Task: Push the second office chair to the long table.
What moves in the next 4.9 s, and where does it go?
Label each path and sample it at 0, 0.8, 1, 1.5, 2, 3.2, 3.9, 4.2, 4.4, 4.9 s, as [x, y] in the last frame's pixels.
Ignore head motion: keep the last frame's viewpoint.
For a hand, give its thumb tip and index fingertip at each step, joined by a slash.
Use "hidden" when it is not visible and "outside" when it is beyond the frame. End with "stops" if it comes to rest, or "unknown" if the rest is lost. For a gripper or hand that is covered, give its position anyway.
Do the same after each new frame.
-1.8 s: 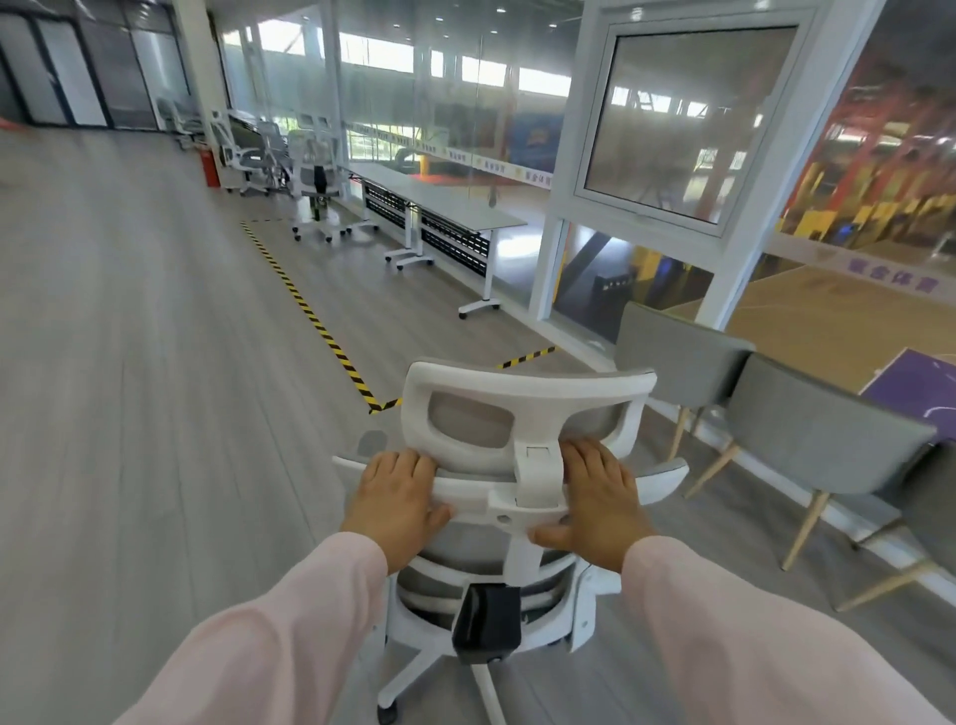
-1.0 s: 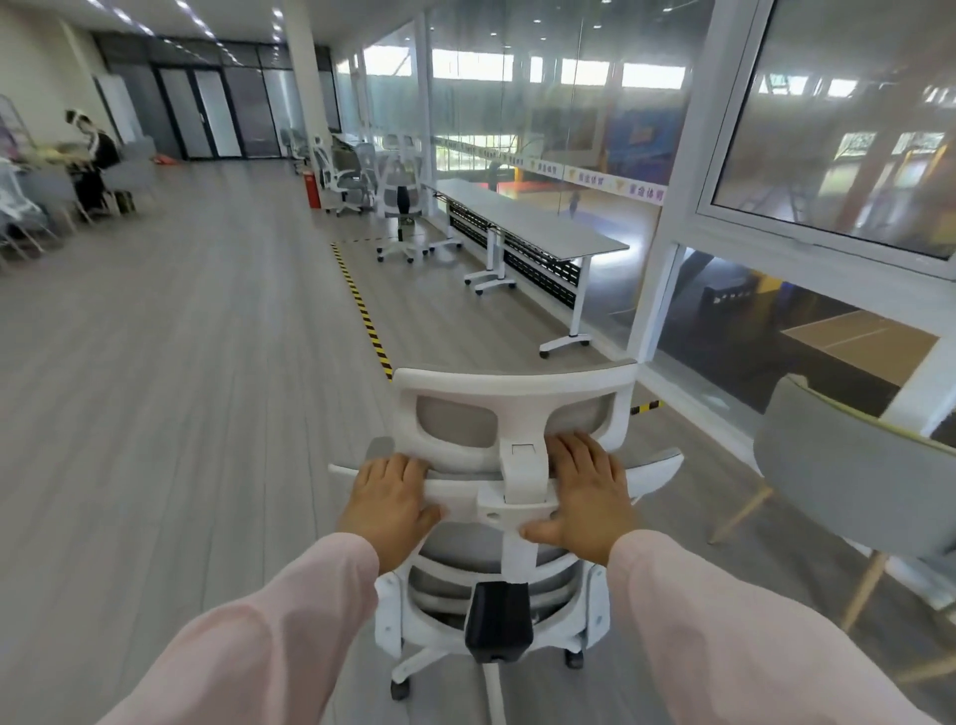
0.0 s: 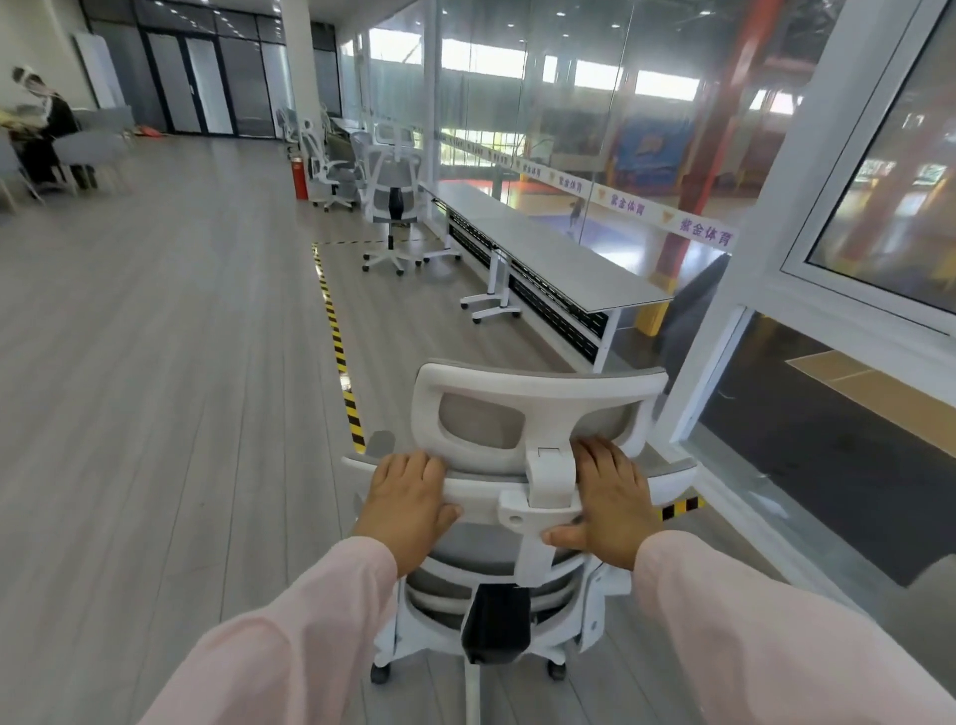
white office chair with grey mesh: [505, 529] [497, 311] [485, 290] [463, 246] [455, 219] [427, 184] [423, 172] [417, 167] stops
left hand: [461, 499]/[447, 472] [470, 299]/[461, 293] [463, 278]/[455, 271] [445, 238]/[439, 232] [437, 216]/[431, 210] [418, 178]/[415, 176] [416, 166]/[412, 164] [411, 161]/[408, 160] stops
right hand: [535, 525]/[569, 425] [510, 303]/[520, 265] [499, 282]/[509, 246] [474, 240]/[481, 212] [462, 212]/[465, 190] [435, 180]/[439, 163] [430, 169]/[433, 154] [425, 165]/[427, 152] stops

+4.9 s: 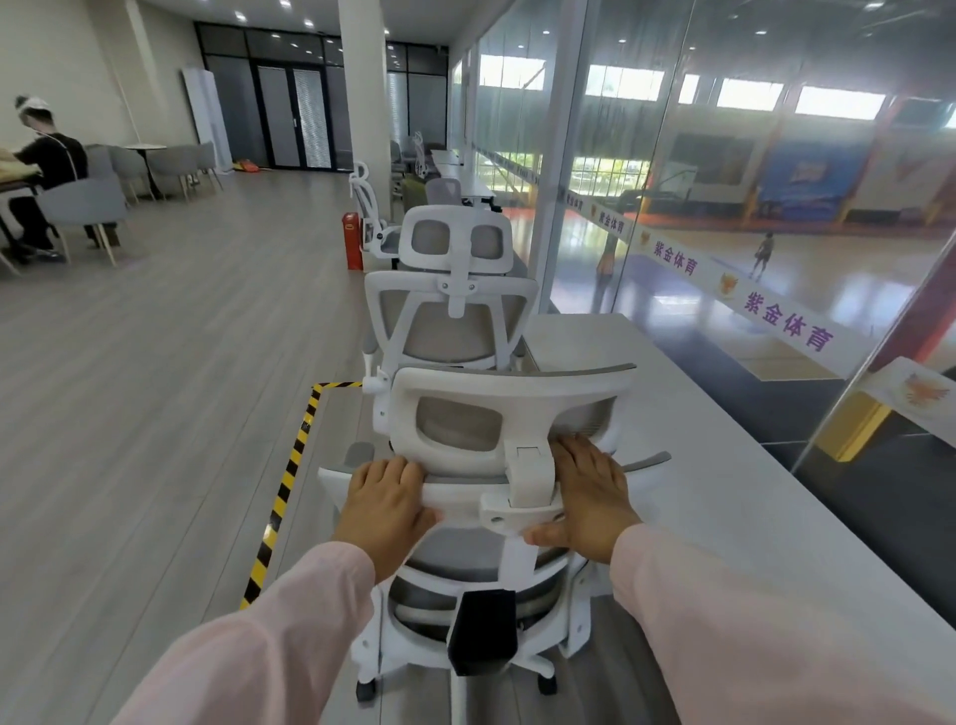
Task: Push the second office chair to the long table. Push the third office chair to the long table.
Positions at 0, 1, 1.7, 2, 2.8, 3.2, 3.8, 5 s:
white office chair with grey mesh: [487, 532] [460, 504] [477, 514] [475, 502] [454, 536] [454, 536] hidden hidden
left hand: [436, 518]/[419, 496] [397, 470]/[390, 444] [428, 481]/[415, 459] [428, 468]/[419, 450] [368, 558]/[364, 515] unknown
right hand: [520, 528]/[546, 428] [471, 498]/[499, 420] [504, 501]/[527, 413] [507, 490]/[529, 404] [456, 521]/[440, 453] outside unknown

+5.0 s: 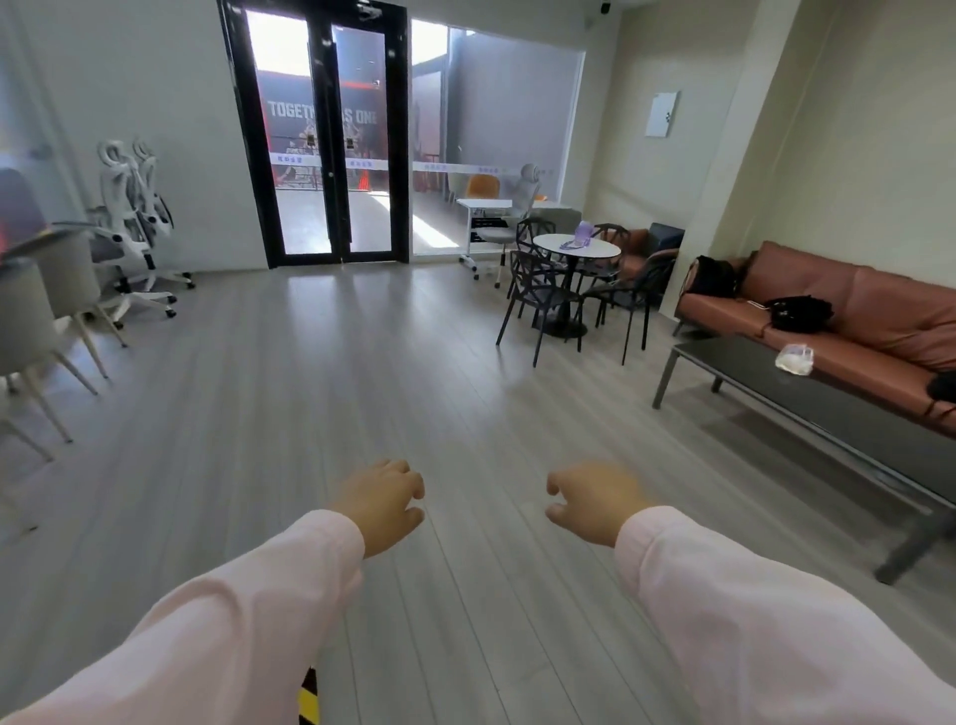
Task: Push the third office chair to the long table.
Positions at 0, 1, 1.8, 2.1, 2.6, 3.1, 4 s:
left hand: [428, 498]/[427, 482] [464, 276]/[461, 274] [438, 231]/[437, 231] [448, 228]/[448, 228] [450, 211]/[448, 211] [443, 196]/[443, 195] [468, 186]/[467, 186]
right hand: [548, 500]/[549, 485] [513, 275]/[513, 277] [475, 234]/[476, 237] [481, 230]/[482, 233] [482, 213]/[483, 215] [469, 201]/[470, 203] [490, 189]/[490, 190]

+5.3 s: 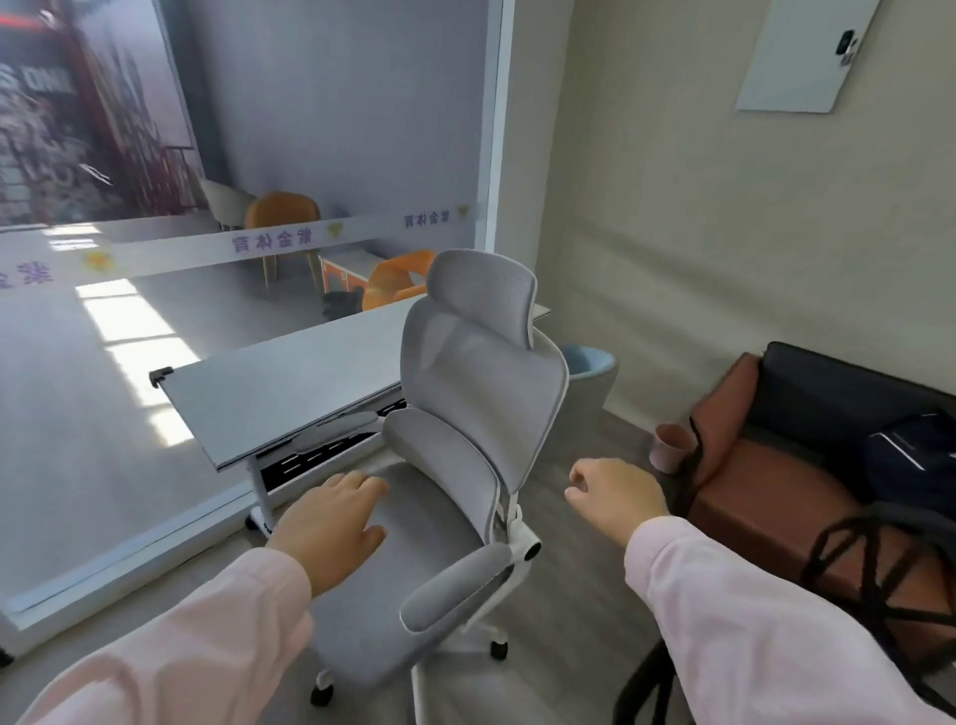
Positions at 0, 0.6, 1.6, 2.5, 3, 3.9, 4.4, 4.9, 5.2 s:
white office chair with grey mesh: [441, 478] [449, 464] [449, 508] [410, 550] [366, 640] outside hidden hidden hidden
left hand: [390, 511]/[396, 471] [447, 421]/[449, 403] [469, 494]/[471, 476] [321, 581]/[294, 550] outside unknown
right hand: [570, 482]/[570, 480] [548, 379]/[553, 369] [554, 463]/[567, 458] [449, 567]/[461, 455] outside/[359, 598] unknown

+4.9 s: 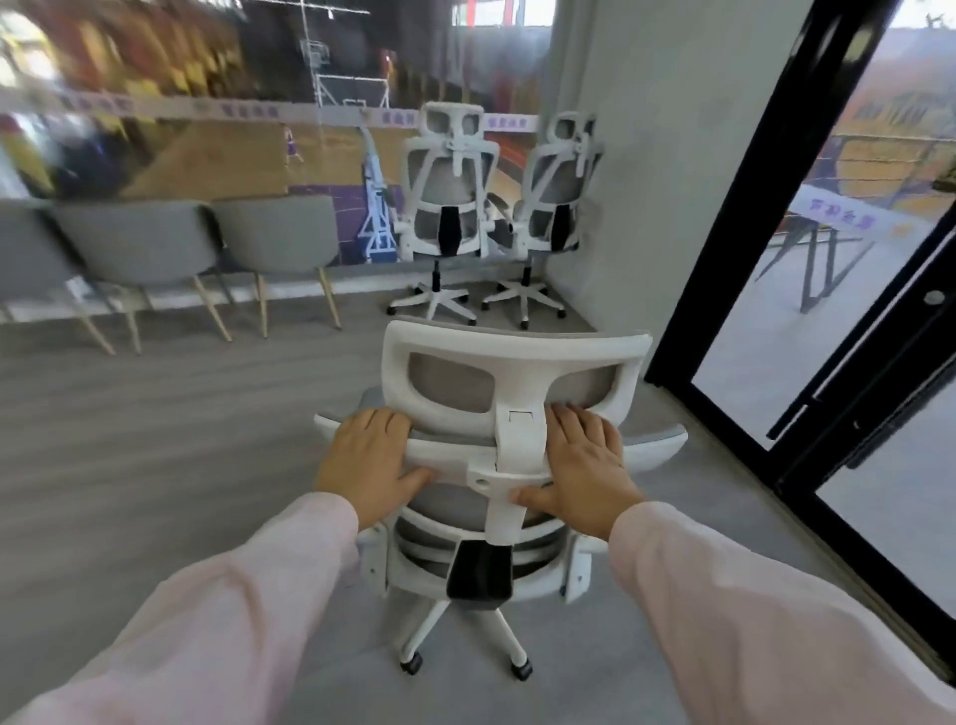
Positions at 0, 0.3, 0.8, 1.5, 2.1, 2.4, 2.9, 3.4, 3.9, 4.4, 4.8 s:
white office chair with grey mesh: [487, 490] [386, 412] [218, 331] [54, 252] outside outside outside outside outside outside outside
left hand: [435, 472]/[409, 442] [350, 407]/[319, 387] [186, 341]/[149, 325] [17, 253]/outside outside outside outside outside outside outside outside
right hand: [503, 485]/[538, 391] [406, 403]/[428, 324] [240, 320]/[251, 251] [69, 241]/[54, 188] outside outside outside outside outside outside outside

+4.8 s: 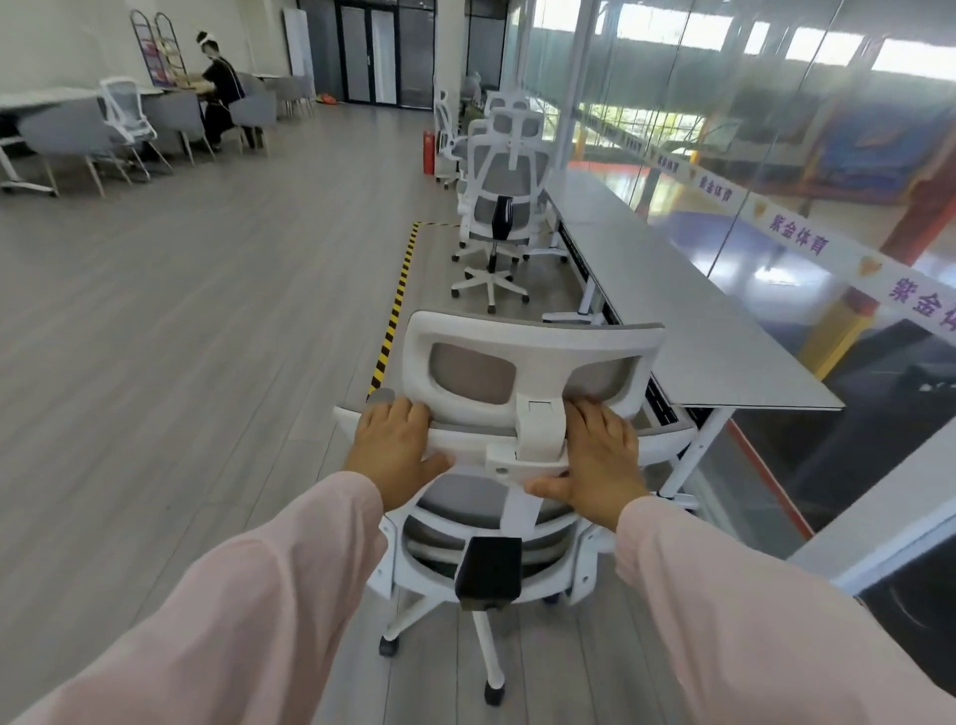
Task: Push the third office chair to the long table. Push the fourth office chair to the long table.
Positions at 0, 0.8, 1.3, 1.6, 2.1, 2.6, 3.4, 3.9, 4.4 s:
white office chair with grey mesh: [497, 478] [497, 265] [519, 218] [518, 202] [509, 180] [515, 170] [523, 162] [524, 156] [520, 153]
left hand: [453, 453]/[428, 426] [479, 256]/[469, 247] [495, 215]/[487, 207] [498, 200]/[492, 193] [498, 176]/[493, 173] [504, 167]/[500, 163] [509, 161]/[505, 156] [507, 158]/[501, 149] [456, 157]/[451, 155]
right hand: [521, 481]/[554, 391] [515, 270]/[533, 230] [524, 222]/[535, 194] [525, 206]/[537, 179] [520, 186]/[532, 163] [524, 175]/[534, 155] [527, 166]/[536, 148] [529, 157]/[538, 136] [473, 154]/[467, 151]

